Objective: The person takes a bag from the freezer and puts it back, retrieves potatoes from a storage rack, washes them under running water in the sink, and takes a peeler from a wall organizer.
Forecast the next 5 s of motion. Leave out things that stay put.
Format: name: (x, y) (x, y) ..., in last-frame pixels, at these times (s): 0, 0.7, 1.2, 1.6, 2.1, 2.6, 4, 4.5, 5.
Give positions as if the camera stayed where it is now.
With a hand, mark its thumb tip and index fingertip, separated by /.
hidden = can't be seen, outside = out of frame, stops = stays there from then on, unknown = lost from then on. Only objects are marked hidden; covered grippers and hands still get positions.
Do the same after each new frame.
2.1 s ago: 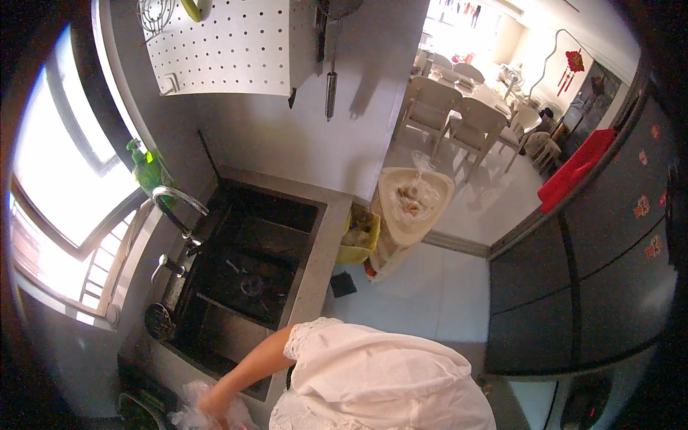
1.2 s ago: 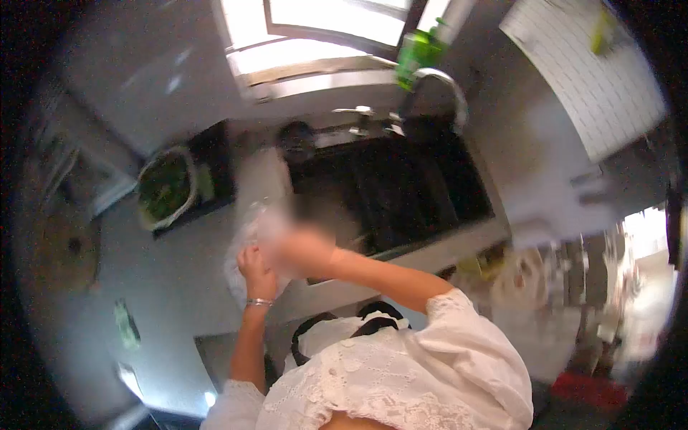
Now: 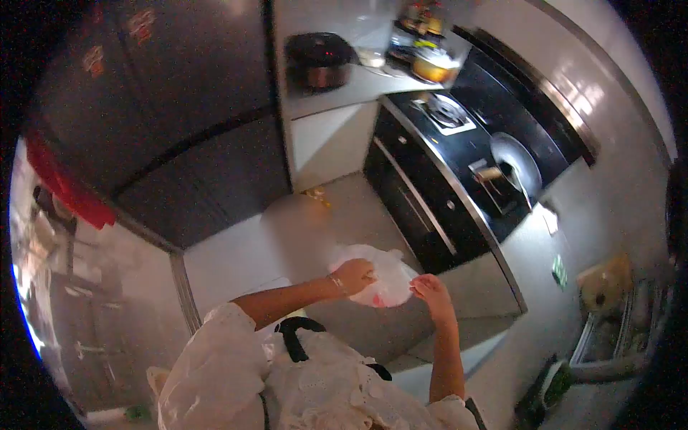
clear plastic food bag with red print: (378, 277) (165, 248) (145, 239) (147, 231) (171, 217) (189, 205) (190, 139) (211, 165) (209, 176)
dark freezer door with white lining: (249, 170) (249, 170) (246, 163) (236, 162) (274, 168) (258, 145) stops
translucent freezer drawer: hidden hidden hidden hidden (218, 154) (218, 154) (215, 159) (206, 159) (202, 158)
left hand: (371, 279)/(367, 277) (137, 248)/(144, 245) (123, 243)/(126, 241) (129, 230)/(132, 228) (156, 204)/(163, 205) (175, 203)/(181, 204) (182, 125)/(185, 132) (206, 157)/(202, 161) (198, 175)/(199, 176)
right hand: (418, 282)/(415, 281) (239, 168)/(239, 169) (201, 142)/(208, 138) (196, 163)/(201, 161) (278, 183)/(287, 181) (266, 167)/(269, 160) (205, 179)/(211, 181) (200, 178)/(206, 182) (196, 182)/(202, 184)

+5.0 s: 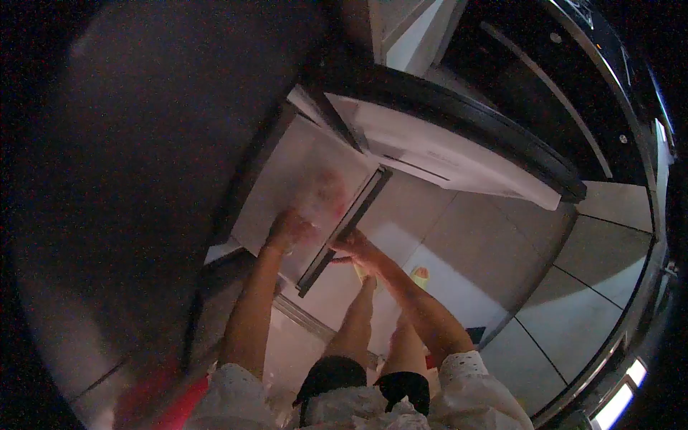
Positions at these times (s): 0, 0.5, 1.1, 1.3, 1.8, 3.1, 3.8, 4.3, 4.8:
dark freezer door with white lining: (449, 138) (449, 138) (424, 162) (419, 152) (380, 179) (349, 147) stops
translucent freezer drawer: (310, 199) (292, 197) (291, 234) (291, 234) (291, 234) hidden hidden hidden hidden
left hand: (305, 214)/(303, 210) (316, 304)/(316, 294) (343, 337)/(345, 325) (381, 354)/(383, 341) (402, 365)/(410, 355) (311, 280)/(316, 268) (337, 300)/(333, 294) (350, 317)/(349, 312) (358, 319)/(358, 316)
right hand: (331, 245)/(334, 231) (296, 222)/(295, 213) (515, 221)/(530, 203) (531, 191)/(543, 181) (403, 279)/(430, 271) (383, 373)/(380, 372) (460, 391)/(453, 394) (438, 398)/(440, 395) (457, 383)/(456, 388)

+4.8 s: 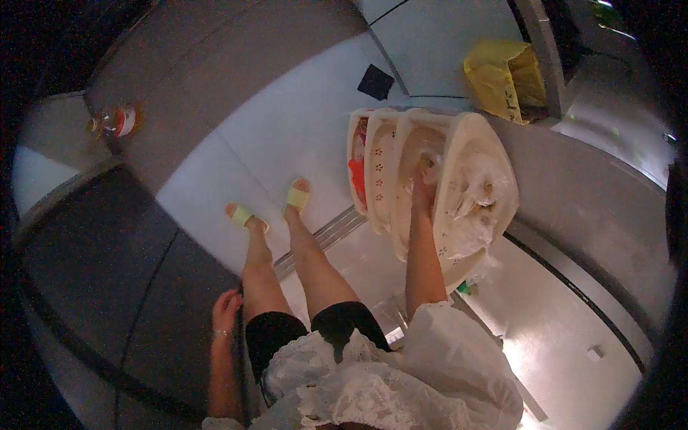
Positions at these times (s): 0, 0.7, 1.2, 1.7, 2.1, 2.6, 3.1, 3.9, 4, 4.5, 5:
thin clear potato bag: (428, 163) (412, 160) (373, 178) (376, 180) outside hidden hidden outside outside stops
oblong yellow potato: hidden hidden hidden (355, 208) outside hidden hidden outside outside outside outside
rounder yellow potato: hidden hidden hidden (376, 145) outside hidden hidden hidden hidden outside outside
black sink basin insert: hidden hidden hidden (540, 1) (540, 1) (540, 1) (540, 1) (540, 1) (528, 5) (532, 21) (547, 20)
left hand: (234, 298)/(235, 292) (240, 290)/(241, 284) (247, 292)/(248, 285) (187, 279)/(185, 269) (122, 85)/(127, 85) unknown
right hand: (417, 165)/(429, 167) (404, 172)/(417, 163) (384, 184)/(387, 180) (434, 162)/(431, 139) outside unknown

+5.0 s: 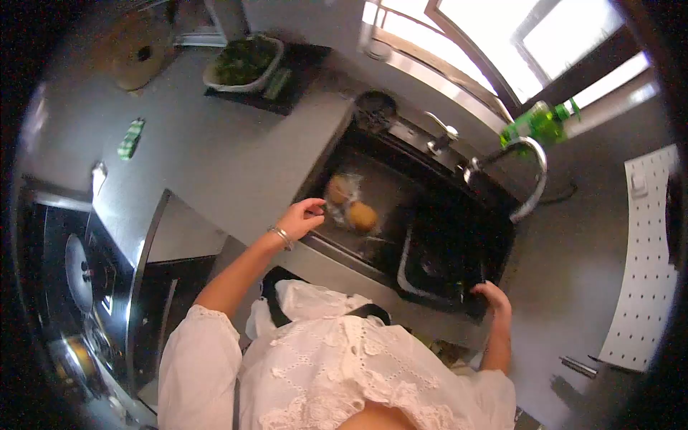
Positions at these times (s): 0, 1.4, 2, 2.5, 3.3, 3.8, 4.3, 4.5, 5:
oblong yellow potato: (362, 216) (362, 216) (362, 216) (362, 216) (362, 216) (358, 212) (371, 210) (367, 218) (399, 222)
black sink basin insert: (443, 256) (306, 148) (288, 81) (286, 81) (293, 77) stops
black tray with basket of greens and stalks: hidden (226, 89) (220, 56) (257, 57) stops
left hand: (321, 219)/(323, 204) (196, 113)/(195, 116) (186, 76)/(186, 79) (229, 77)/(229, 81) (235, 71)/(239, 79) (231, 111)/(234, 113) (357, 222)/(361, 215) (368, 215)/(372, 206) (386, 236)/(399, 208)
right hand: (474, 291)/(478, 283) (368, 153)/(370, 151) (322, 61)/(334, 61) (291, 85)/(297, 85) (377, 184)/(377, 182) (353, 209)/(359, 203) (460, 181)/(465, 163) (462, 184)/(459, 168) (448, 221)/(449, 216)

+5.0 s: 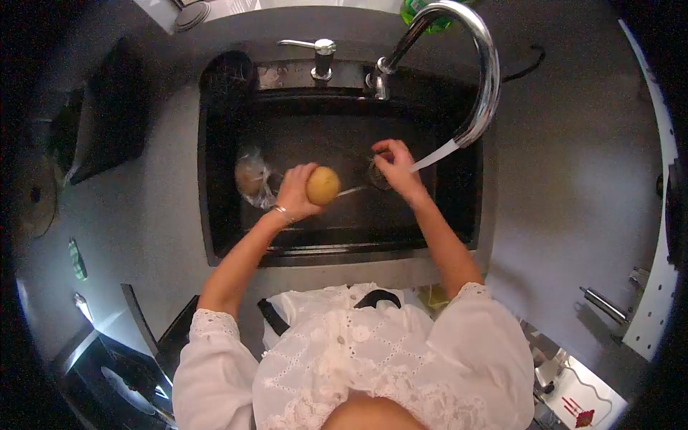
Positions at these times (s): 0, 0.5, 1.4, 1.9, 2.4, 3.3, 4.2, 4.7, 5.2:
thin clear potato bag: (256, 178) (256, 178) (256, 178) (256, 178) (253, 178) (266, 190) (349, 168) (321, 176) (321, 176)
oblong yellow potato: (323, 186) (358, 194) (392, 179) (371, 192) (335, 214) (360, 214) (322, 207) stops
rounder yellow potato: (249, 175) (249, 175) (249, 175) (249, 175) (254, 179) (264, 186) (307, 179) (401, 174) (380, 180)
left hand: (318, 207)/(314, 169) (354, 212)/(355, 172) (385, 159)/(403, 180) (356, 183)/(360, 177) (261, 172)/(260, 166) (270, 197)/(265, 169) (286, 152)/(314, 163) (404, 187)/(391, 155) (365, 162)/(377, 170)
right hand: (381, 157)/(379, 150) (372, 192)/(377, 189) (409, 179)/(412, 164) (380, 168)/(372, 173) (324, 201)/(330, 191) (346, 209)/(352, 186) (365, 178)/(373, 161) (421, 164)/(408, 163) (388, 160)/(381, 153)

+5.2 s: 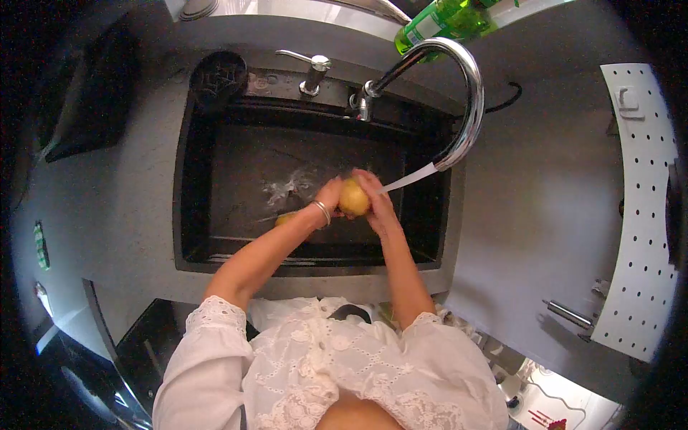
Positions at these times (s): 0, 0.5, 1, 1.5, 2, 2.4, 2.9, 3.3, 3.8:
thin clear potato bag: (292, 188) (292, 188) (292, 188) (292, 188) (300, 186) (311, 217) (282, 206) (274, 205) (331, 255)
rounder yellow potato: (354, 197) (352, 196) (357, 200) (361, 220) (325, 228) (333, 228) stops
left hand: (340, 179)/(351, 188) (334, 171)/(345, 182) (355, 192)/(349, 183) (351, 198)/(353, 193) (286, 181)/(285, 178) (314, 198)/(313, 194) (274, 196)/(281, 196) (264, 195)/(276, 193) (316, 248)/(326, 246)
right hand: (364, 178)/(357, 171) (367, 184)/(362, 186) (370, 190)/(370, 185) (360, 210)/(364, 207) (317, 214)/(323, 199) (333, 178)/(317, 188) (276, 222)/(275, 202) (317, 228)/(330, 205) (334, 269)/(341, 253)

